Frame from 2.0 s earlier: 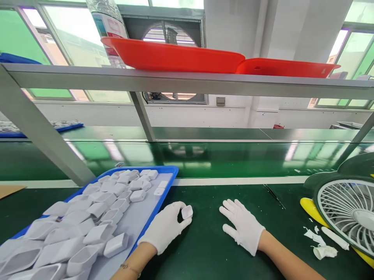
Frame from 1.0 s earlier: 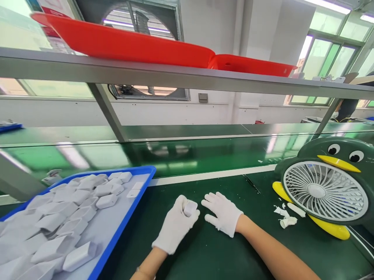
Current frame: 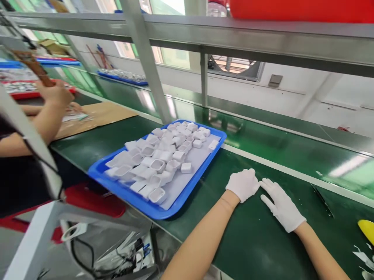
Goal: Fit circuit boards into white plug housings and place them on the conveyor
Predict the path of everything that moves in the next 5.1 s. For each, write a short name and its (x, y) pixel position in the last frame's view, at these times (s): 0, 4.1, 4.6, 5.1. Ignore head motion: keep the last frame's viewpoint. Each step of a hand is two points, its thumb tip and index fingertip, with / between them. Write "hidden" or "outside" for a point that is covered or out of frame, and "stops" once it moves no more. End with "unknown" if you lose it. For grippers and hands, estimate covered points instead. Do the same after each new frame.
circuit board with wired plug cap: hidden (371, 182) (355, 173) (341, 165)

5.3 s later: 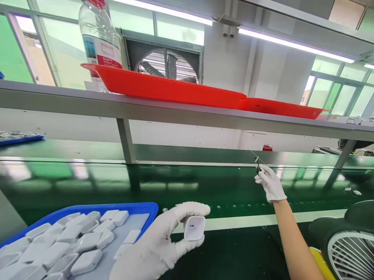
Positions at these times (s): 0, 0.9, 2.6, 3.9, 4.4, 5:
white plug housing: (194, 228) (194, 215) (198, 214) hidden (203, 226) (210, 225)
circuit board with wired plug cap: (258, 167) (237, 191) (231, 193) (223, 227) (221, 225) (229, 221)
left hand: (200, 231)/(204, 211) (210, 213)/(204, 204) (202, 218)/(199, 200) unknown
right hand: (261, 172)/(261, 169) (234, 197)/(230, 183) (231, 194)/(225, 183) (227, 227)/(215, 232) (225, 228)/(215, 213) (228, 238)/(241, 193)

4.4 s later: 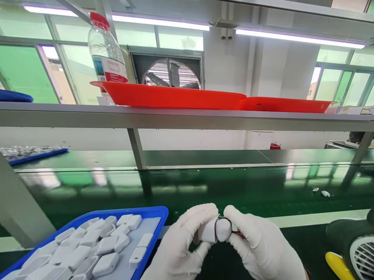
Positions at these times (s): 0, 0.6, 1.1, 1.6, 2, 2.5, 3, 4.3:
white plug housing: (209, 230) (221, 227) (213, 231) (212, 235) (210, 238) (204, 233) (186, 216) (182, 219)
circuit board with wired plug cap: (224, 229) (237, 224) (221, 214) (216, 232) (212, 246) (202, 218) (181, 204) (177, 205)
left hand: (207, 233)/(217, 213) (221, 234)/(222, 217) (215, 229)/(209, 215) unknown
right hand: (230, 232)/(220, 217) (234, 242)/(244, 196) (214, 238)/(215, 211) (218, 239)/(229, 199) (231, 229)/(230, 199) (219, 235)/(221, 201) (222, 220)/(218, 195) (257, 194)/(260, 188)

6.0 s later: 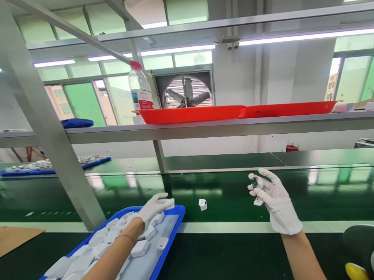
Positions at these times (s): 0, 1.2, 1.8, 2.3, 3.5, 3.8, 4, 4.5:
white plug housing: (169, 205) (226, 210) (226, 214) (219, 233) hidden hidden (219, 225) (225, 226)
circuit board with wired plug cap: (256, 189) (232, 203) (228, 205) (223, 221) (232, 218) (238, 218) (216, 206) (216, 200)
left hand: (171, 185)/(173, 185) (220, 200)/(227, 198) (229, 215)/(222, 194) (219, 235)/(220, 209) unknown
right hand: (255, 187)/(259, 171) (236, 213)/(232, 204) (237, 217)/(238, 198) (232, 237)/(225, 216) (240, 236)/(229, 208) (241, 239)/(240, 195) (246, 232)/(248, 196) (223, 225)/(223, 204)

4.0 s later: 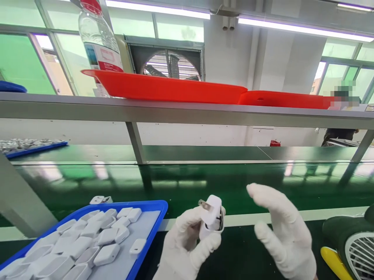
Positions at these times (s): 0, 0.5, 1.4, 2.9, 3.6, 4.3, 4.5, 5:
white plug housing: (210, 226) (218, 229) (222, 225) (225, 226) (205, 209) (214, 223) (215, 220) (213, 247)
circuit board with wired plug cap: (213, 212) (217, 207) (227, 221) (237, 217) (212, 197) (225, 219) (226, 217) (223, 241)
left hand: (217, 234)/(210, 215) (221, 228)/(213, 211) (226, 226)/(223, 207) unknown
right hand: (246, 238)/(251, 196) (219, 231)/(220, 207) (234, 214)/(230, 201) (228, 219)/(231, 193) (236, 197)/(226, 187) (230, 222)/(212, 217) (229, 218)/(210, 209) (227, 247)/(215, 239)

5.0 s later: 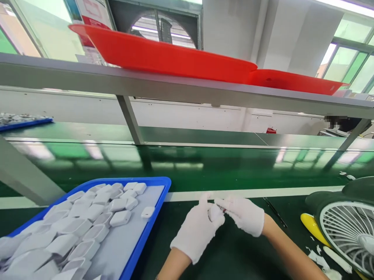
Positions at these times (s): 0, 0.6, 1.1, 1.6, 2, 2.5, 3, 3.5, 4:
white plug housing: (215, 212) outside outside outside outside outside outside outside outside
circuit board with wired plug cap: (223, 208) outside outside outside outside outside outside outside (225, 276)
left hand: (219, 216)/(216, 200) outside outside/(215, 267) outside outside outside outside outside outside
right hand: (226, 213)/(216, 208) outside outside/(232, 258) outside outside outside outside/(229, 277) outside outside

